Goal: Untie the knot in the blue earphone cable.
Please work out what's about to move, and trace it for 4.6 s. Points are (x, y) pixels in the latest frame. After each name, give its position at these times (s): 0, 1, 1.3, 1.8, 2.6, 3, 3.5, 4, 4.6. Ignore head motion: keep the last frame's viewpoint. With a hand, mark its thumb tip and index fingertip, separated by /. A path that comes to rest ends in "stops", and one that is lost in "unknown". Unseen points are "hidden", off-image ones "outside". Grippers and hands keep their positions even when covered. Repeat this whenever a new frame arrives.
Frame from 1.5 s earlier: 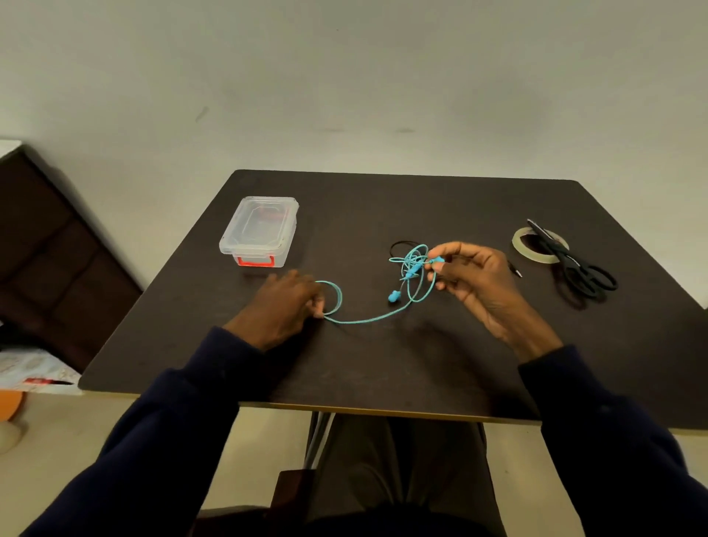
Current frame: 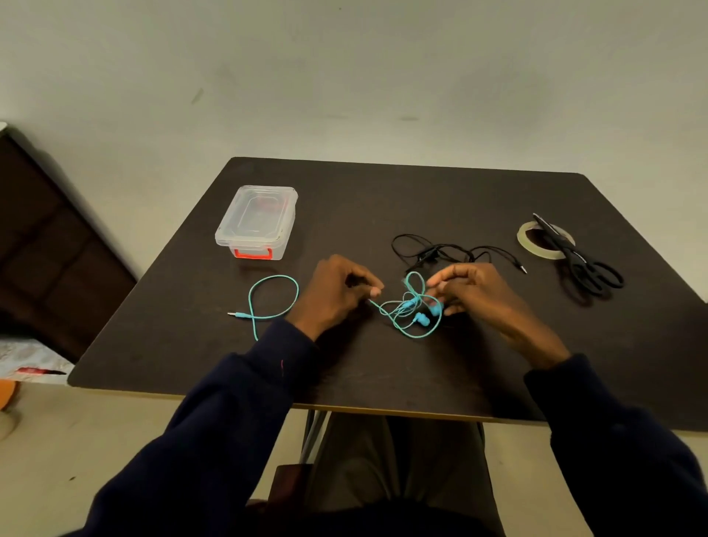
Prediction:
blue wired earphones: (409, 304) (377, 274) (380, 274) (388, 292) (377, 284) (373, 271) (373, 266) stops
left hand: (379, 292)/(382, 285) (345, 270)/(364, 239) (370, 272)/(374, 270) (327, 261)/(347, 233) (360, 274)/(364, 270) (352, 264)/(360, 259) (358, 262)/(363, 260) (356, 265)/(361, 265) (352, 264)/(360, 261)
right hand: (443, 285)/(429, 287) (385, 280)/(378, 278) (383, 279)/(386, 275) (395, 278)/(393, 271) (385, 284)/(381, 268) (380, 285)/(375, 262) (379, 273)/(379, 260) (391, 271)/(378, 257) (392, 261)/(381, 253)

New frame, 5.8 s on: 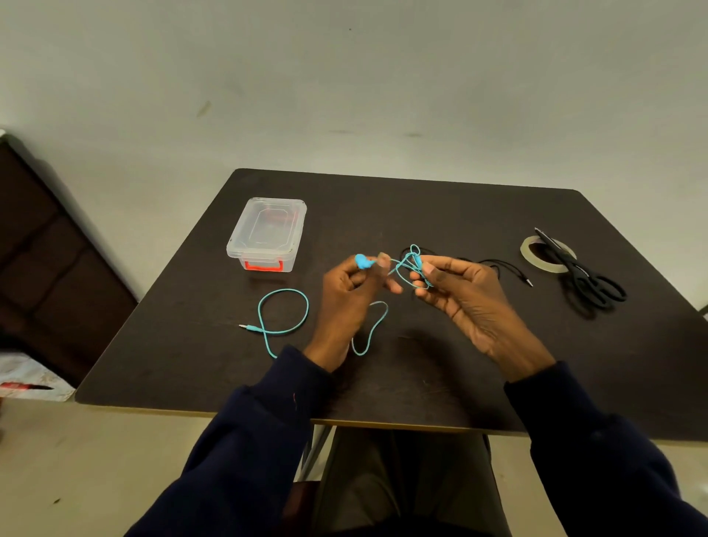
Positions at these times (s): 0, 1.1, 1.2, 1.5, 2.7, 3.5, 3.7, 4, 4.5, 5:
blue wired earphones: (405, 265) (407, 270) (409, 271) (408, 277) (396, 294) (392, 288) (393, 288) (393, 288) (404, 287) (396, 285)
left hand: (383, 258)/(388, 270) (387, 282)/(395, 278) (385, 282)/(395, 278) (383, 280)/(394, 279) (387, 284)/(390, 285) (379, 283)/(383, 291) (384, 288)/(390, 291) (387, 293)/(389, 288) (395, 296)/(400, 285) (384, 274)/(392, 274)
right hand: (425, 268)/(418, 261) (430, 270)/(420, 253) (433, 268)/(418, 252) (412, 296)/(407, 265) (398, 284)/(399, 274) (412, 267)/(411, 266) (417, 272)/(407, 262) (403, 284)/(402, 285) (421, 272)/(415, 282) (462, 273)/(470, 292)

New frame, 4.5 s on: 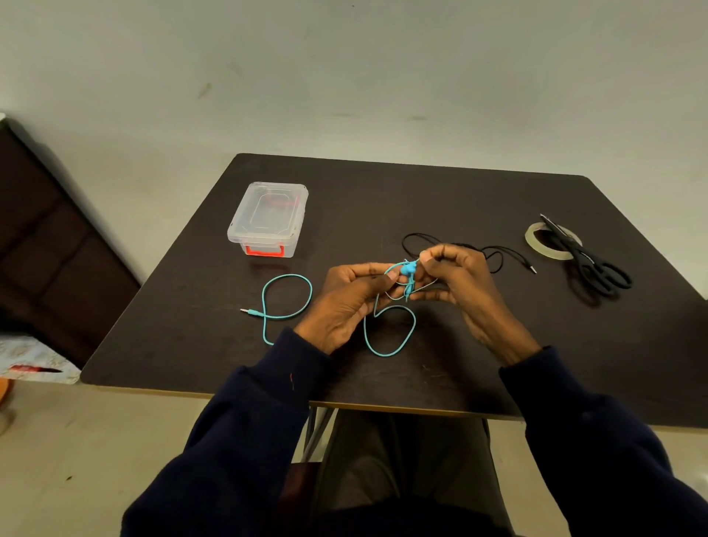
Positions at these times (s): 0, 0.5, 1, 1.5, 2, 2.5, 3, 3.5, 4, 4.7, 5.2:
blue wired earphones: (405, 272) (398, 270) (411, 281) (415, 271) (415, 295) (417, 249) (409, 263) (411, 271) (413, 271) (410, 271) (403, 267)
left hand: (396, 281)/(402, 270) (385, 258)/(393, 259) (397, 268)/(403, 260) (423, 298)/(414, 248) (414, 292)/(402, 232) (364, 251)/(381, 224) (329, 255)/(352, 240) (398, 272)/(401, 262) (390, 270)/(396, 263) (401, 275)/(397, 268) (384, 268)/(384, 267)
right hand: (423, 257)/(417, 267) (465, 258)/(472, 277) (414, 266)/(413, 258) (408, 294)/(415, 247) (411, 288)/(404, 275) (432, 249)/(427, 255) (427, 265)/(415, 256) (415, 264)/(407, 261) (421, 264)/(416, 268) (392, 276)/(401, 267) (399, 273)/(405, 263)

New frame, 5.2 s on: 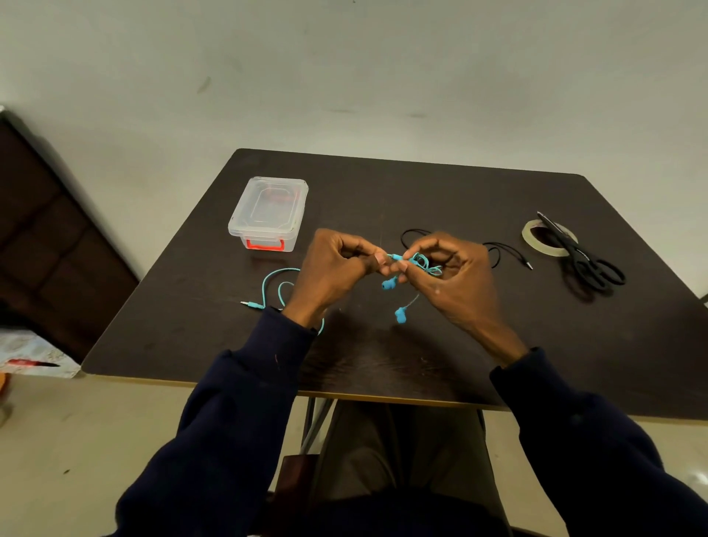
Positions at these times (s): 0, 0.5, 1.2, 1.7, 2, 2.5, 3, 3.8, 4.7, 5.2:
blue wired earphones: (403, 260) (388, 257) (387, 263) (423, 268) (417, 279) (403, 268) (396, 264) (400, 260) (410, 264) (406, 265)
left hand: (383, 261)/(384, 261) (330, 241)/(334, 245) (313, 238)/(313, 238) (416, 288)/(428, 263) (401, 274)/(406, 275) (389, 267)/(392, 271) (388, 258)/(391, 266) (392, 248)/(398, 266) (400, 258)/(402, 253) (390, 265)/(396, 256)
right hand: (398, 265)/(404, 256) (426, 266)/(422, 265) (437, 272)/(430, 280) (428, 252)/(425, 274) (432, 278)/(431, 283) (447, 258)/(441, 265) (456, 256)/(450, 265) (407, 262)/(405, 254) (414, 253)/(409, 260) (421, 269)/(419, 258)

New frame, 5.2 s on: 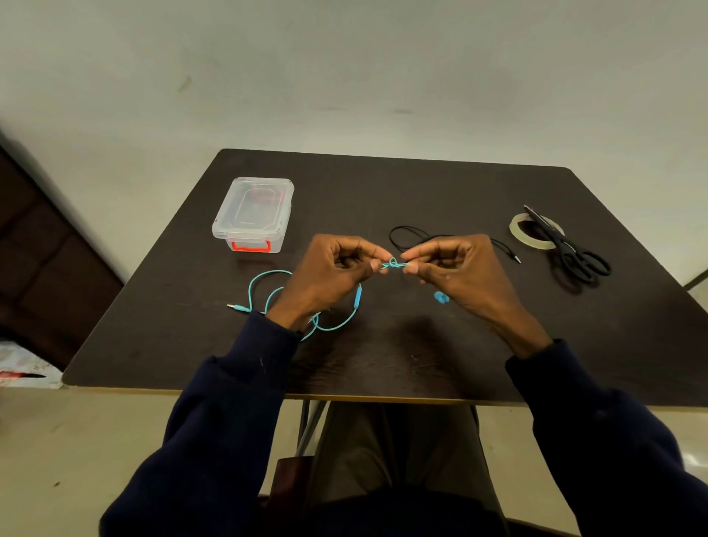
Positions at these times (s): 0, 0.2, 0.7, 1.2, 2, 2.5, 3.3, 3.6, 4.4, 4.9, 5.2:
left hand: (377, 263)/(383, 255) (385, 265)/(385, 254) (386, 259)/(385, 250) (389, 255)/(390, 260) (384, 257)/(389, 252) (390, 256)/(391, 250) (355, 243)/(365, 245) (364, 243)/(371, 248) (381, 258)/(381, 251) (402, 280)/(397, 260) (399, 273)/(393, 264)
right hand: (409, 267)/(406, 255) (412, 259)/(410, 257) (404, 259)/(404, 255) (399, 261)/(397, 253) (409, 259)/(400, 255) (405, 257)/(397, 256) (412, 259)/(411, 256) (417, 257)/(417, 253) (405, 262)/(406, 254) (413, 253)/(407, 253) (410, 252)/(404, 253)

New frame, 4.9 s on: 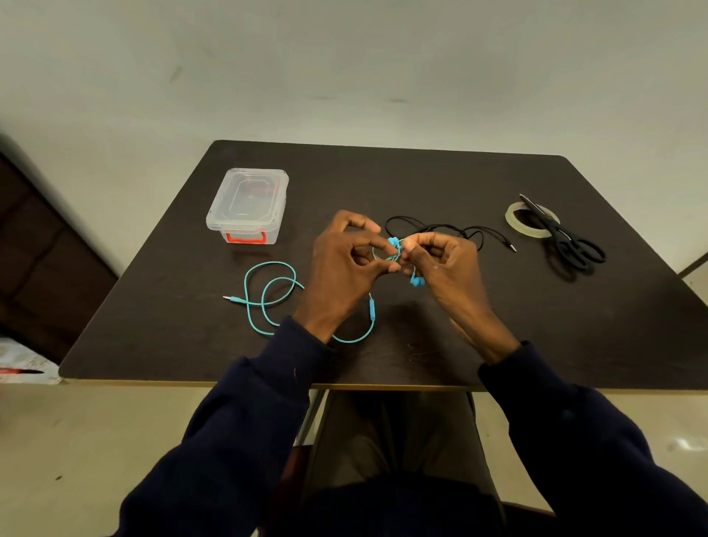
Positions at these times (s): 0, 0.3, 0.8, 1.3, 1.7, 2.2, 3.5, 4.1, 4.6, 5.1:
left hand: (398, 269)/(392, 249) (394, 262)/(388, 253) (392, 252)/(391, 249) (383, 248)/(385, 244) (380, 247)/(384, 244) (379, 248)/(383, 243) (382, 247)/(379, 235) (377, 243)/(373, 236) (377, 248)/(379, 241) (397, 257)/(394, 239)

